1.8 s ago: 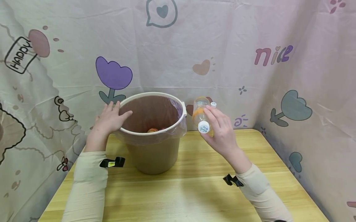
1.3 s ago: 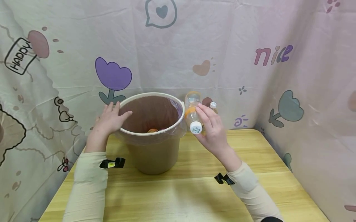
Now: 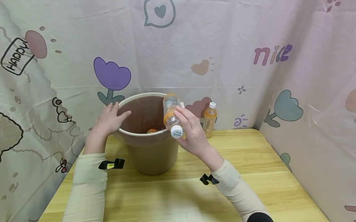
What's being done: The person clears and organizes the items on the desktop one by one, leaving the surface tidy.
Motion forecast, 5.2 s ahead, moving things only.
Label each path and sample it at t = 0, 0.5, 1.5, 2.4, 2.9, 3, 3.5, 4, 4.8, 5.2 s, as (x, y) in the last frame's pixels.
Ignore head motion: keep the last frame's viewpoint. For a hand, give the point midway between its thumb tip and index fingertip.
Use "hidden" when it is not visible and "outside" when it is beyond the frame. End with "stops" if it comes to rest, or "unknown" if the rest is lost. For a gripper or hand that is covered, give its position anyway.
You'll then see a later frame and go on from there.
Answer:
clear plastic bottle with orange label and white cap: (172, 113) (169, 113) (150, 126) stops
right hand: (170, 123) (167, 123) (170, 131) (186, 134) (196, 136) (198, 136) (205, 133) (208, 126) (210, 119) (211, 116)

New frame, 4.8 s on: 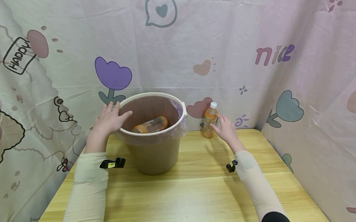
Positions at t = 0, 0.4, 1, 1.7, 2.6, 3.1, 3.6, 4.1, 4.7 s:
clear plastic bottle with orange label and white cap: (210, 120) (211, 119) (212, 119) (211, 119) (211, 122) (210, 123) (209, 126) (206, 128) (205, 128)
right hand: (211, 119) (212, 116) (213, 112) (209, 111) (210, 116) (208, 120) (205, 124) (202, 129) (200, 128)

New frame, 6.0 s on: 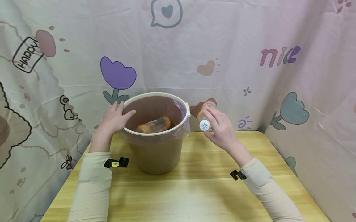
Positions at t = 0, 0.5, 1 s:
clear plastic bottle with orange label and white cap: (207, 113) (203, 108) (193, 102)
right hand: (202, 120) (197, 113) (188, 107)

